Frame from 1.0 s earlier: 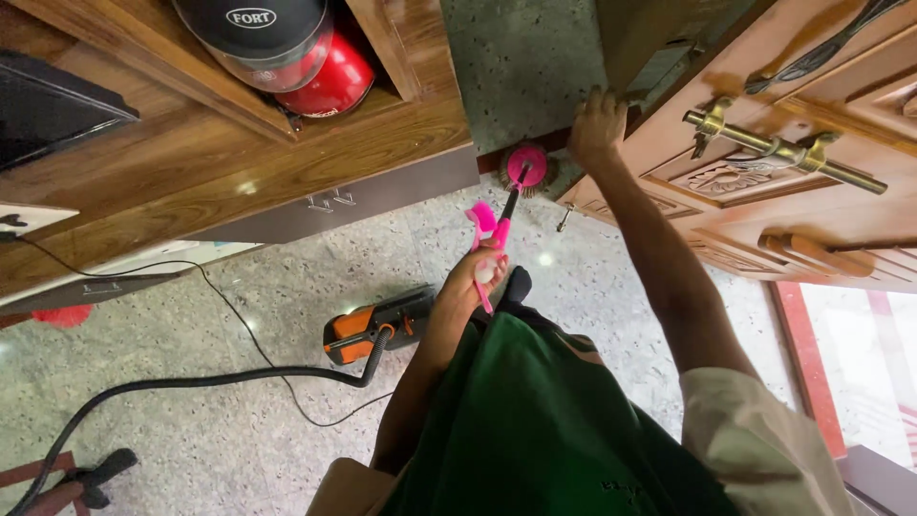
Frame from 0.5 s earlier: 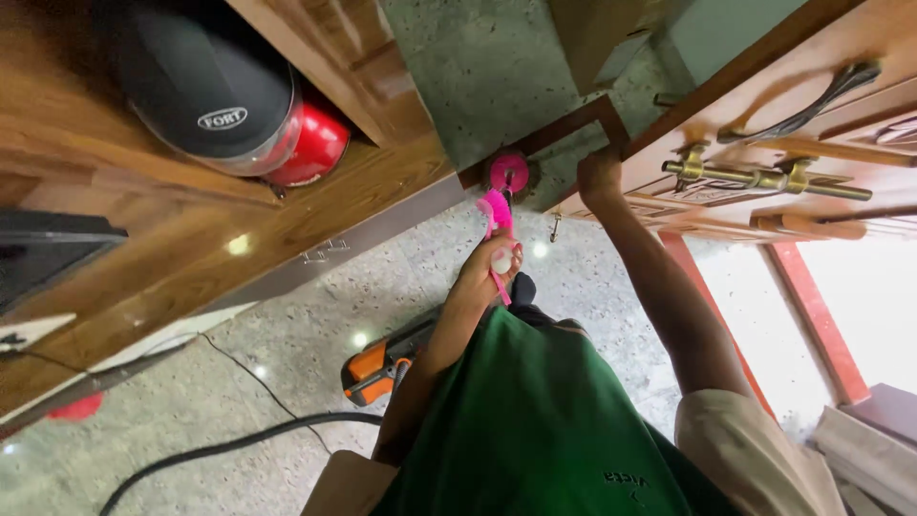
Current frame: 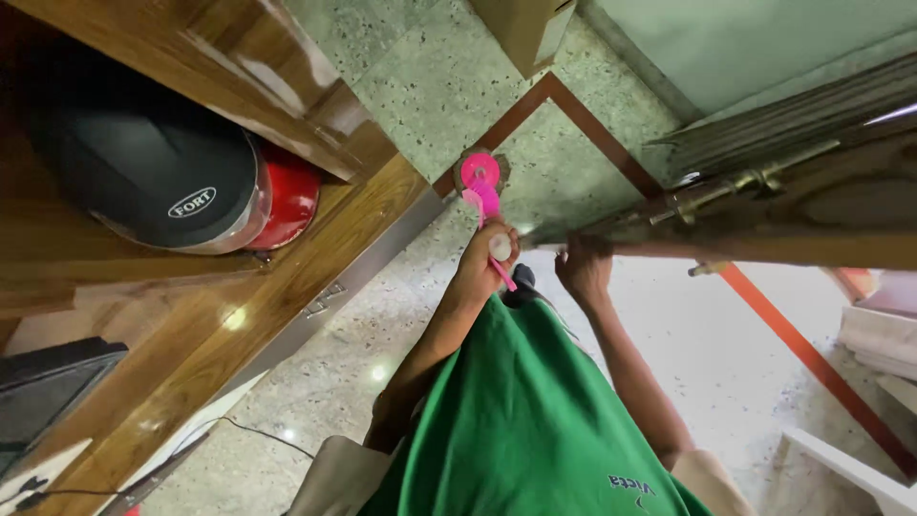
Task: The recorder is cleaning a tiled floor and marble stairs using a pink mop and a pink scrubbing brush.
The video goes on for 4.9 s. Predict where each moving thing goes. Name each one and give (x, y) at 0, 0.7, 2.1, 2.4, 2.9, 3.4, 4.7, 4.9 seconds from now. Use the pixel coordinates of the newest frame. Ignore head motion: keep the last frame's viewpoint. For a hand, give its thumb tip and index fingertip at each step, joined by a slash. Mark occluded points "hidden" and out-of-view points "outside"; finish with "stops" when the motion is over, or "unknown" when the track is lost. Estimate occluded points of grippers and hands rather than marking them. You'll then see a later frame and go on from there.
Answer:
pink spin mop: (483, 181) (549, 199) (843, 161) (842, 94) (756, 50) (625, 125) outside outside
pink scrubbing brush: (484, 215) (554, 234) (825, 230) (813, 137) (728, 103) (659, 199) outside outside
wooden panelled door: (767, 218) (813, 321) outside outside outside outside hidden hidden
left hand: (504, 227)/(498, 223) (578, 251)/(570, 246) (813, 252)/(809, 246) (806, 161)/(800, 161) (739, 133)/(732, 132) (694, 212)/(689, 211) outside outside
right hand: (564, 254)/(573, 241) (707, 340)/(723, 347) (775, 211)/(766, 210) (763, 140)/(751, 141) (691, 117)/(690, 124) (632, 186)/(635, 193) (643, 476)/(647, 478) (663, 490)/(666, 491)

